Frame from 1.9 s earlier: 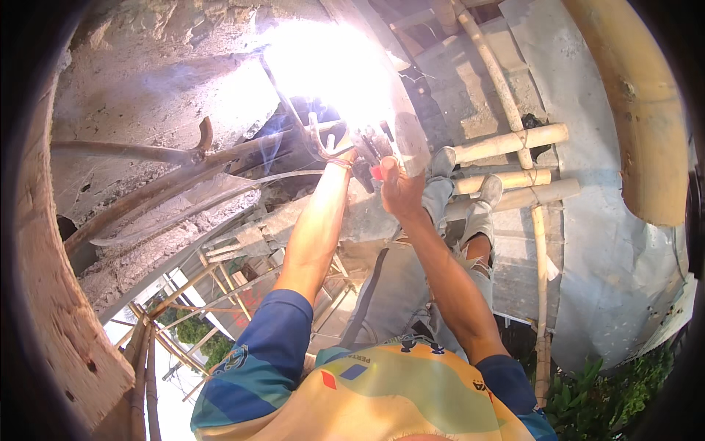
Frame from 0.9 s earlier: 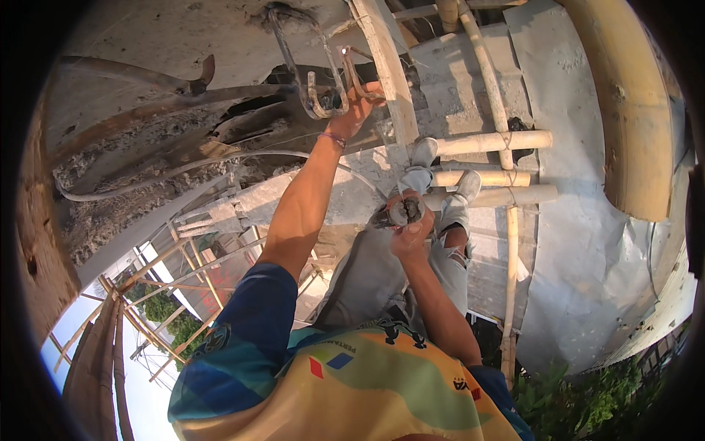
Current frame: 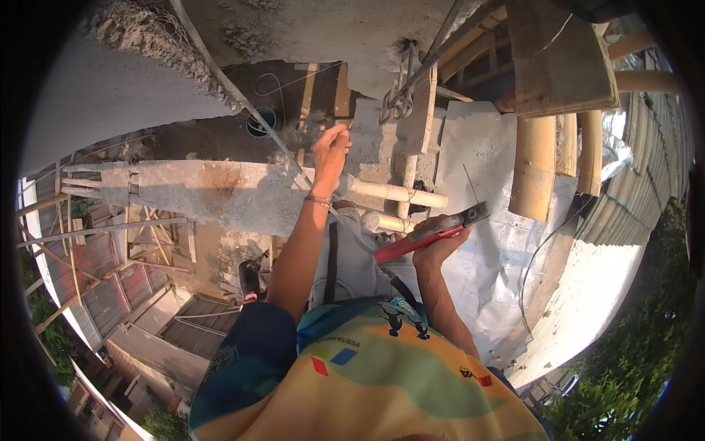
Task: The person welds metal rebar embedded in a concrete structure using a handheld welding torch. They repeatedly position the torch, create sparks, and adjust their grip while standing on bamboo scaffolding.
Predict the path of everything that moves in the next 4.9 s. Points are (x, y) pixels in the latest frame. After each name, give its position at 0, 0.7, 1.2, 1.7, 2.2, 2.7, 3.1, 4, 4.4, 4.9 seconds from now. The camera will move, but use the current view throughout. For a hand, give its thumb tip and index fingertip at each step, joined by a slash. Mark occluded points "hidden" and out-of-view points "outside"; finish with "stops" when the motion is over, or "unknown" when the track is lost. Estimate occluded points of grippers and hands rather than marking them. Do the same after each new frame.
red and black welding electrode holder: (435, 232) (454, 223) (414, 232) (404, 212) (372, 176) (374, 159) (372, 152) (369, 150) (369, 150) (372, 158)
short used welding electrode: (470, 183) (489, 173) (430, 181) (413, 159) (379, 137) (385, 117) (387, 108) (380, 118) stops
left hand: (346, 133)/(346, 128) (336, 158)/(341, 154) (334, 129)/(337, 126) (349, 129)/(351, 127) (333, 134)/(335, 135) (360, 111)/(366, 114) (366, 117)/(369, 120) (327, 114)/(330, 112) (317, 114)/(320, 116) (307, 140)/(314, 134)
right hand: (469, 228)/(444, 219) (494, 213)/(467, 207) (434, 239)/(404, 231) (424, 215)/(396, 211) (391, 181)/(361, 170) (391, 164)/(366, 154) (388, 155)/(365, 162) (383, 150)/(364, 158) (384, 150)/(364, 155) (389, 162)/(364, 163)

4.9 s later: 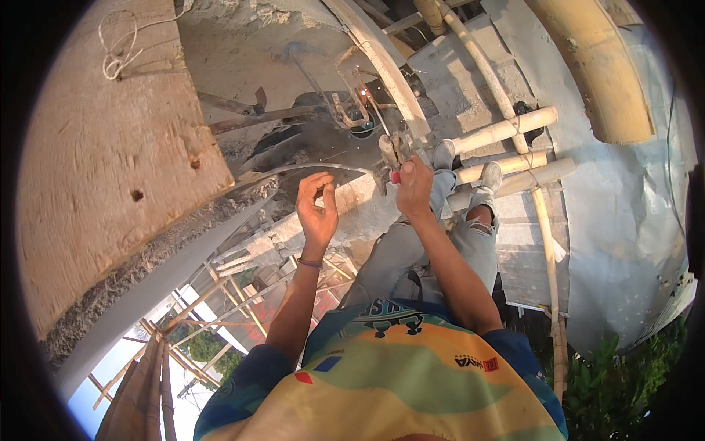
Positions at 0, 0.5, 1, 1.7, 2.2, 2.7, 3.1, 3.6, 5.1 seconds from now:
red and black welding electrode holder: (393, 163) (398, 156) (392, 147) (390, 145) (389, 145) (389, 145) (389, 144) (395, 157) (390, 146)
left hand: (328, 186)/(329, 177) (77, 280)/(64, 293) (84, 266)/(81, 267) (84, 261)/(85, 265) unknown
right hand: (404, 162)/(397, 167) (407, 153)/(404, 159) (401, 144)/(400, 154) (398, 139)/(399, 153) (397, 138)/(398, 151) (398, 136)/(397, 149) (398, 134)/(397, 147) (406, 150)/(404, 160) (397, 137)/(393, 153)

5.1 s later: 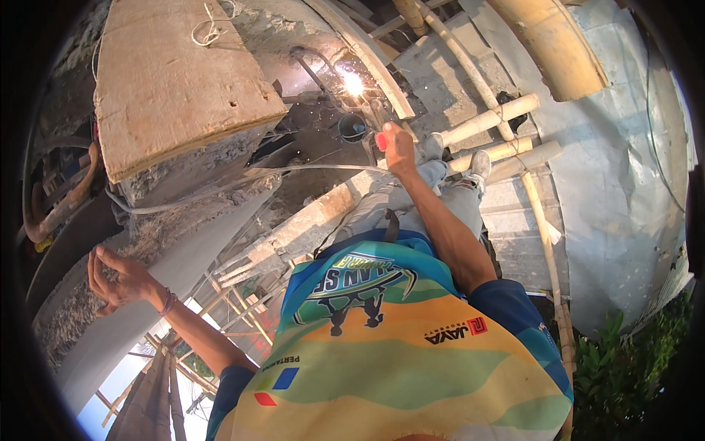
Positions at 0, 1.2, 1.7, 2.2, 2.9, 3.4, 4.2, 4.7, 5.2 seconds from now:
red and black welding electrode holder: (380, 133) (380, 131) (383, 132) (395, 146) (397, 154) (336, 131) (338, 124) stops
short used welding electrode: hidden hidden (363, 102) (373, 106) (380, 117) hidden hidden hidden hidden
right hand: (386, 124)/(384, 140) (387, 121)/(384, 140) (388, 126)/(387, 140) (405, 137)/(400, 155) (402, 149)/(401, 160) (333, 147)/(345, 128) (334, 136)/(347, 123) stops

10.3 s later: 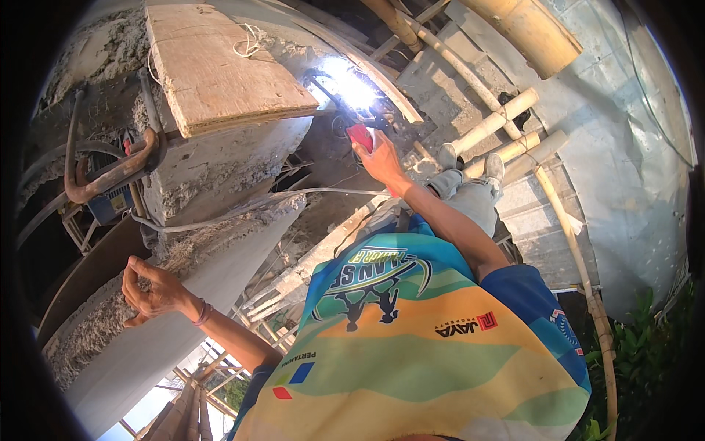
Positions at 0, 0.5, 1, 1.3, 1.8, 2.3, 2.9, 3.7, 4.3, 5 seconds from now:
red and black welding electrode holder: (360, 137) (360, 133) (362, 133) (362, 133) (363, 133) (363, 133) (362, 135) (364, 136) (347, 177) (369, 189)
left hand: (132, 256)/(133, 262) (132, 252)/(133, 260) (133, 252)/(133, 260) (132, 252)/(133, 260) (132, 252)/(133, 259) (132, 252)/(133, 260) (132, 253)/(135, 259) (132, 253)/(135, 260) (310, 231)/(288, 217) (333, 257)/(324, 244)
right hand: (355, 146)/(368, 129) (356, 142)/(369, 120) (356, 142)/(369, 126) (356, 141)/(370, 122) (358, 139)/(368, 125) (357, 141)/(367, 125) (357, 143)/(366, 128) (357, 142)/(366, 133) (343, 180)/(337, 168) (394, 216)/(382, 178)

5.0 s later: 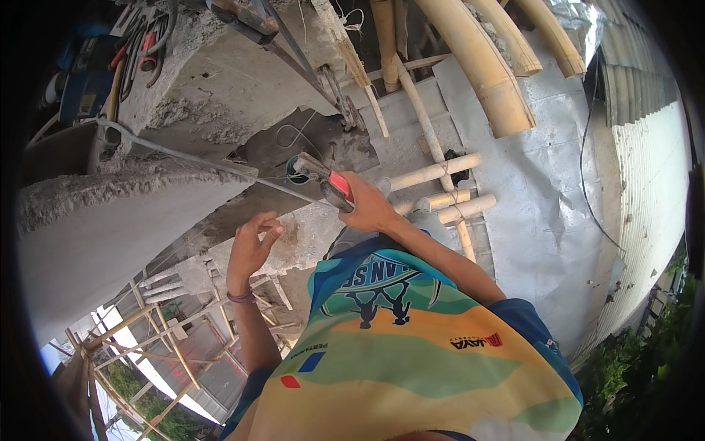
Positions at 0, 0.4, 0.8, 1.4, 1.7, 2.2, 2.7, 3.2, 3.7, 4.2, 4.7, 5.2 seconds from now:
red and black welding electrode holder: (331, 182) (431, 191) (445, 191) (439, 201) (445, 203) (455, 195) (464, 199) (460, 197) (458, 199) (459, 203) (387, 223) (341, 212)
long new welding electrode: hidden hidden (138, 59) (138, 145) (176, 228) (312, 181) (405, 151) (403, 150) (390, 147) (395, 134) (322, 174) (304, 154)
left hand: (283, 230)/(274, 218) (133, 74)/(123, 71) (142, 57)/(142, 62) (154, 190)/(156, 181) (251, 247)/(232, 234) (413, 203)/(409, 196) (472, 175)/(470, 169) (471, 172)/(472, 168) (467, 169)/(466, 167) (431, 202)/(430, 182) (242, 202)/(239, 198) (88, 188)/(66, 198)
right hand: (344, 211)/(344, 177) (421, 200)/(425, 185) (447, 181)/(444, 181) (444, 187)/(441, 190) (447, 193)/(444, 193) (446, 199)/(445, 190) (450, 212)/(451, 197) (450, 210)/(448, 194) (445, 211)/(444, 196) (451, 221)/(449, 192) (371, 258)/(385, 207) (323, 233)/(332, 201)

